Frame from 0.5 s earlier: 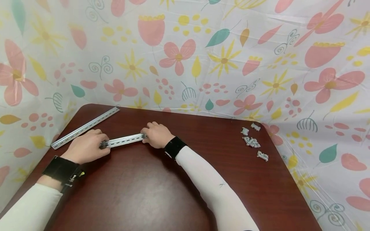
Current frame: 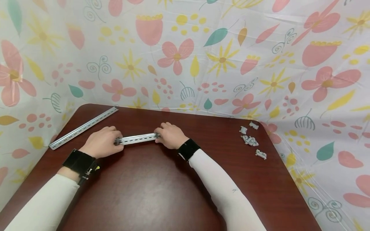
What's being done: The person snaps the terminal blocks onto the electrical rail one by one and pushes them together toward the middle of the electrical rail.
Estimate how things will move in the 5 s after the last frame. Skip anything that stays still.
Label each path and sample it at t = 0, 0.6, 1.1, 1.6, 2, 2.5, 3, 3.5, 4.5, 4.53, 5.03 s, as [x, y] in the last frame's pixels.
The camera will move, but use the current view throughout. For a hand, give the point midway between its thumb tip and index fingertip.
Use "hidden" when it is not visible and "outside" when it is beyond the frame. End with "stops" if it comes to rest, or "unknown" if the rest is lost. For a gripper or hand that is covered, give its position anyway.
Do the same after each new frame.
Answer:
short slotted metal rail: [138, 139] [154, 139] [166, 140] [170, 142] [170, 142] [171, 143] [172, 143] [174, 143] stops
left hand: [126, 144] [142, 142] [153, 142] [158, 142] stops
right hand: [160, 138] [175, 139] [185, 141] [189, 144] [190, 145] [190, 146] [190, 145] [198, 141] [254, 139] [255, 140] [264, 149]

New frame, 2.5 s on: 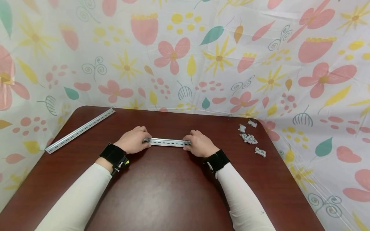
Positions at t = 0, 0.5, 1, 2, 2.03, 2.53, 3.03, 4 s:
right hand: [189, 145] [189, 145] [196, 141] [253, 137] [254, 138] [263, 147] [261, 150] [261, 143]

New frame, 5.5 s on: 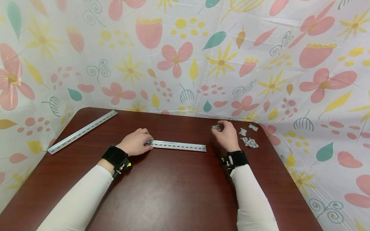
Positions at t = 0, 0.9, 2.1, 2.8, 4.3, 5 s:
gray terminal block: [217, 128] [192, 132] [170, 144] [168, 145] [167, 138] [168, 142]
left hand: [158, 145] [158, 145] [171, 144] [171, 148] [169, 141] [170, 142]
right hand: [221, 126] [196, 131] [174, 143] [172, 145] [174, 145] [176, 145]

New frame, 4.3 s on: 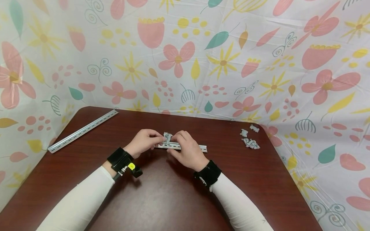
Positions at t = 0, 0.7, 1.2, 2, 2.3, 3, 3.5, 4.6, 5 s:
right hand: [175, 146] [177, 145] [181, 140] [180, 138] [179, 141] [177, 146] [176, 150] [182, 146] [181, 144]

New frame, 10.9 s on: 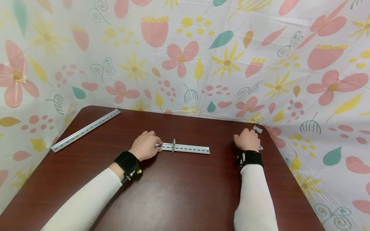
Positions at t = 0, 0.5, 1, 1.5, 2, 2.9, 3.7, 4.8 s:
gray terminal block: hidden hidden hidden hidden hidden hidden [239, 131] [208, 128]
right hand: [247, 134] [258, 138] [258, 140] [257, 141] [258, 143] [260, 144] [245, 131] [213, 127]

